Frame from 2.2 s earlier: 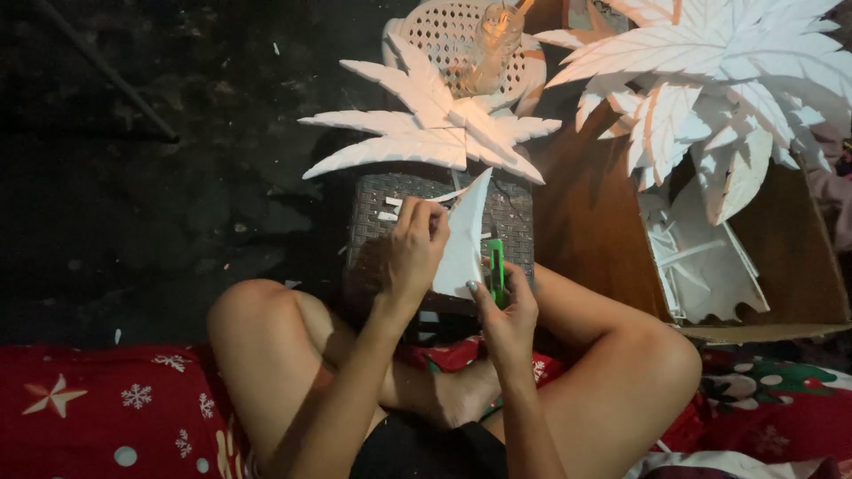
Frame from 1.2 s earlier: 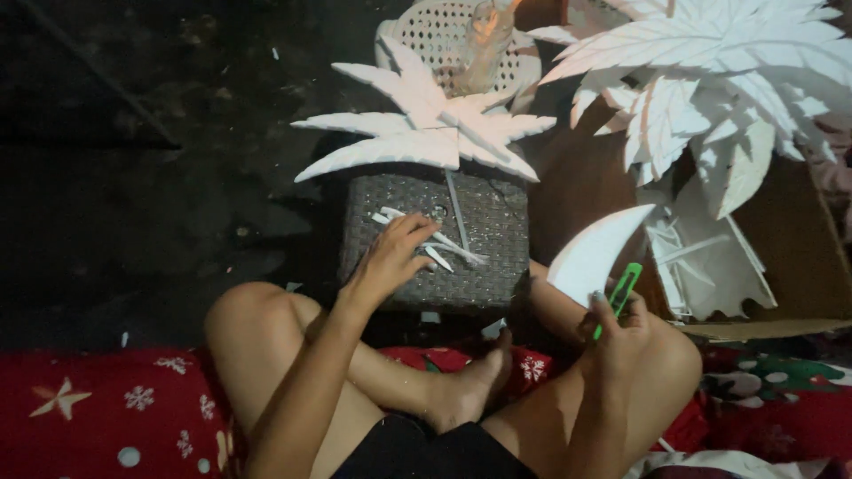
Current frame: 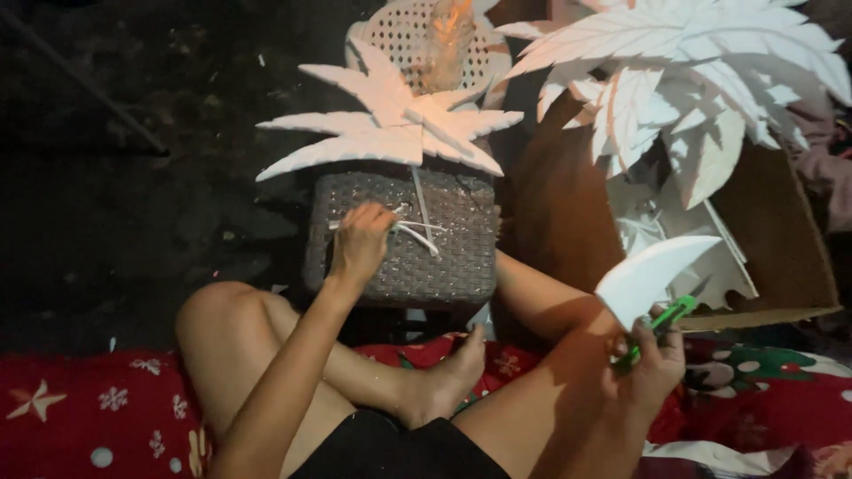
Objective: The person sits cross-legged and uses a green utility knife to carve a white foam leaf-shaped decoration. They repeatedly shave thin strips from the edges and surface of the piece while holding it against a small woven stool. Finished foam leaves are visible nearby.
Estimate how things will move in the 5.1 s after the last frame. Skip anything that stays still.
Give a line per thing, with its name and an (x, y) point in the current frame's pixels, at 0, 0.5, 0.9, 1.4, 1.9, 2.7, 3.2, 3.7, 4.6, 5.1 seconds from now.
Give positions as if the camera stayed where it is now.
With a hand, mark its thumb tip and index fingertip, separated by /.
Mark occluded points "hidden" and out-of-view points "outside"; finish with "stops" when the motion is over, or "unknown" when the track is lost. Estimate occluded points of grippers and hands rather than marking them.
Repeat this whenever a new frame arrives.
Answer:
curved white foam leaf piece: (648, 274) (633, 269) (626, 268) (631, 268) (625, 263) (724, 323) (786, 349) (735, 300) (485, 252) (384, 225)
green utility knife: (662, 325) (649, 319) (645, 318) (649, 318) (640, 313) (723, 377) (778, 405) (739, 361) (522, 280) (418, 243)
bunch of thin white foam strips: (406, 230) (364, 241) (364, 254) (371, 217) (383, 262) (624, 221) hidden hidden hidden hidden
left hand: (377, 226)/(396, 220) (341, 242)/(349, 229) (336, 248)/(344, 247) (344, 226)/(356, 215) (355, 258)/(368, 254) (593, 215)/(585, 230) (547, 242)/(549, 240) (379, 254)/(400, 242) (450, 237)/(465, 246) (369, 231)/(365, 222)
right hand: (637, 318)/(652, 313) (624, 313)/(640, 307) (621, 310)/(634, 305) (626, 313)/(639, 308) (616, 308)/(631, 301) (699, 370)/(715, 364) (744, 396)/(767, 404) (712, 354)/(727, 356) (495, 294)/(512, 284) (416, 262)/(412, 243)

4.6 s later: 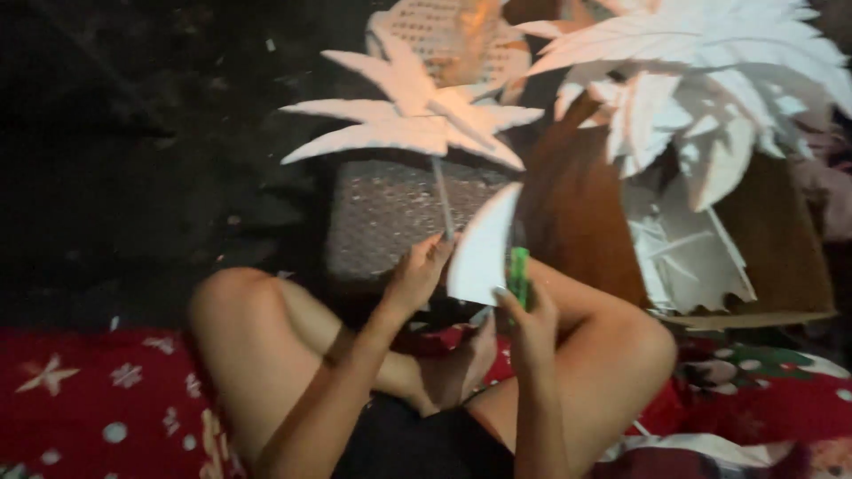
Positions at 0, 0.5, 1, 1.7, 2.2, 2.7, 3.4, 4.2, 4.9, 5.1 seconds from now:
curved white foam leaf piece: (483, 249) (386, 219) (370, 218) (373, 207) (374, 209) (378, 215) (383, 224) (391, 234) stops
green utility knife: (518, 277) (419, 237) (387, 221) (384, 210) (380, 211) (383, 215) (388, 243) (404, 277) (414, 301) (415, 301)
left hand: (451, 233)/(462, 243) (371, 224)/(366, 215) (365, 228)/(358, 207) (372, 223)/(366, 208) (371, 224)/(369, 205) (372, 228)/(367, 209) stops
right hand: (492, 289)/(508, 280) (417, 255)/(413, 237) (389, 246)/(390, 206) (378, 238)/(382, 197) (375, 243)/(373, 198) (380, 248)/(381, 212) (391, 279)/(388, 238) (415, 318)/(410, 277) (431, 341)/(416, 299) (433, 341)/(417, 302)

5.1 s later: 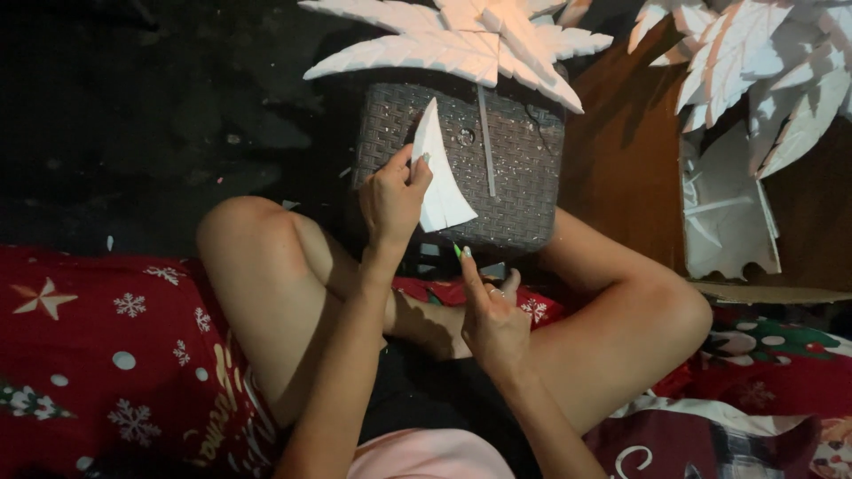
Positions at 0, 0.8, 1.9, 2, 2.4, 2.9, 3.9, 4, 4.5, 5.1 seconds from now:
green utility knife: (459, 253) (461, 171) (447, 153) (446, 155) (447, 148) (446, 158) (446, 170) (444, 169) (443, 181) (443, 187)
right hand: (474, 297)/(463, 255) (470, 191)/(469, 156) (454, 180)/(454, 136) (453, 185)/(453, 139) (454, 179)/(454, 133) (456, 193)/(454, 148) (454, 197)/(452, 164) (451, 197)/(451, 164) (448, 213)/(449, 173) (451, 218)/(449, 180)

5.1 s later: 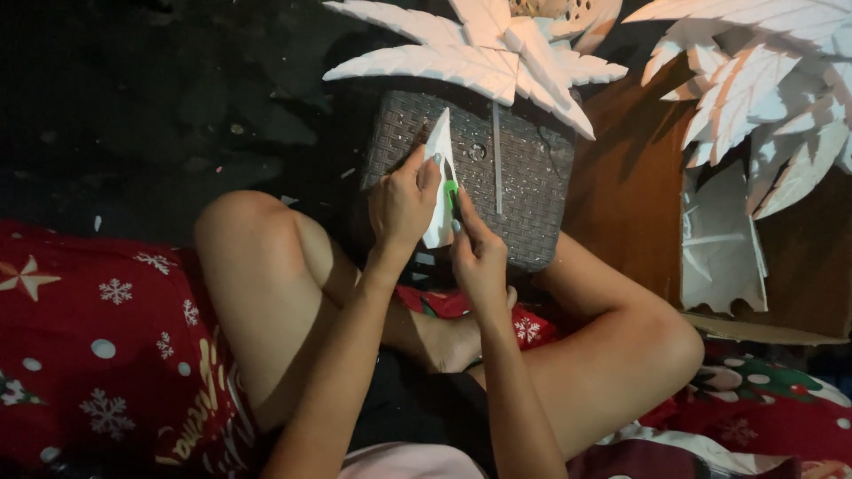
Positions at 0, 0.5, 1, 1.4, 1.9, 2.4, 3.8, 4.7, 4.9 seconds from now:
green utility knife: (453, 200) (452, 203) (453, 208) (454, 210) (456, 228) (457, 232) (459, 260) (484, 278) (475, 249)
right hand: (457, 231)/(460, 193) (458, 238)/(457, 194) (463, 240)/(460, 196) (462, 241)/(461, 198) (465, 261)/(461, 217) (470, 268)/(463, 226) (473, 299)/(467, 260) (493, 297)/(496, 260) (479, 276)/(483, 238)

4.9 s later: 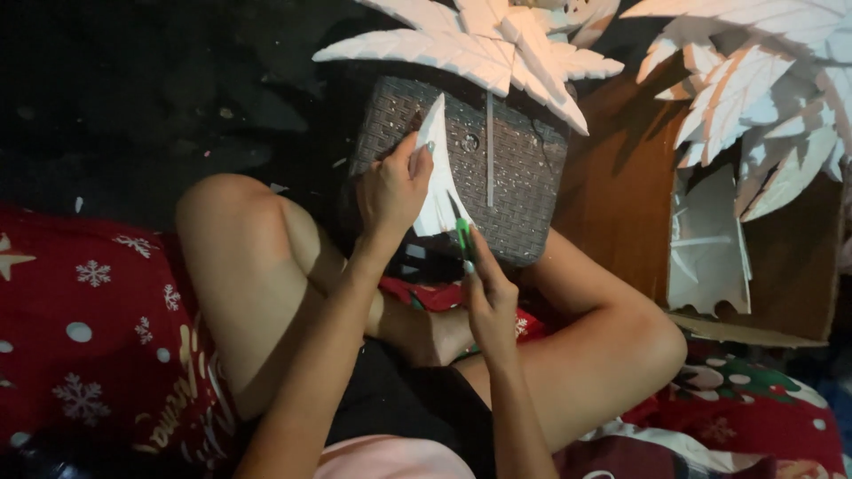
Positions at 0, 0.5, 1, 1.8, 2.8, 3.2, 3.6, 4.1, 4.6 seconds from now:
green utility knife: (465, 239) (450, 240) (450, 242) (447, 243) (458, 185) (514, 157) (454, 206) (445, 211) (443, 214)
right hand: (468, 267)/(473, 229) (456, 270)/(454, 231) (458, 262)/(457, 229) (452, 266)/(453, 231) (442, 201)/(455, 195) (495, 173)/(508, 157) (457, 235)/(458, 189) (455, 241)/(449, 197) (451, 246)/(448, 201)

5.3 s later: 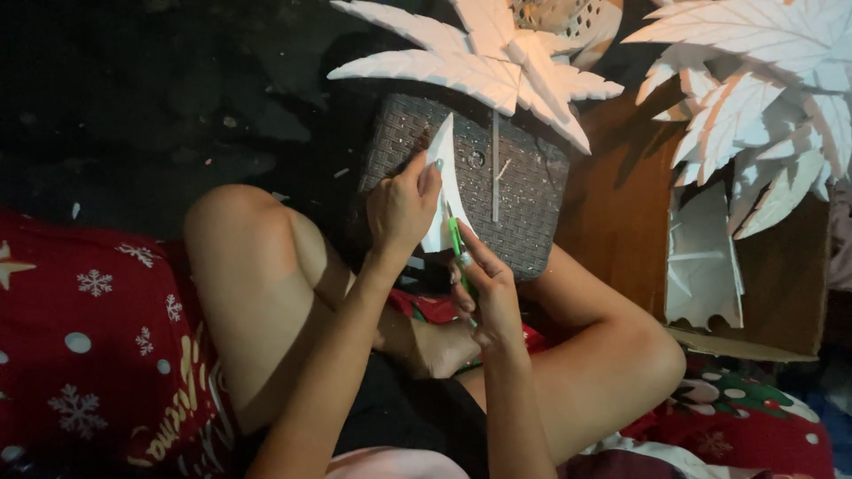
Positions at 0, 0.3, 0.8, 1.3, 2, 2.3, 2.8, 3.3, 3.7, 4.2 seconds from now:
green utility knife: (459, 250) (459, 243) (455, 245) (451, 244) (464, 223) (464, 218) (450, 222) (448, 220) (459, 236) (466, 184)
right hand: (461, 258)/(462, 222) (462, 263)/(467, 230) (464, 281)/(460, 233) (457, 274)/(455, 231) (466, 251)/(470, 208) (463, 244)/(466, 201) (454, 250)/(455, 207) (454, 244)/(454, 204) (461, 240)/(462, 211) (440, 195)/(452, 202)

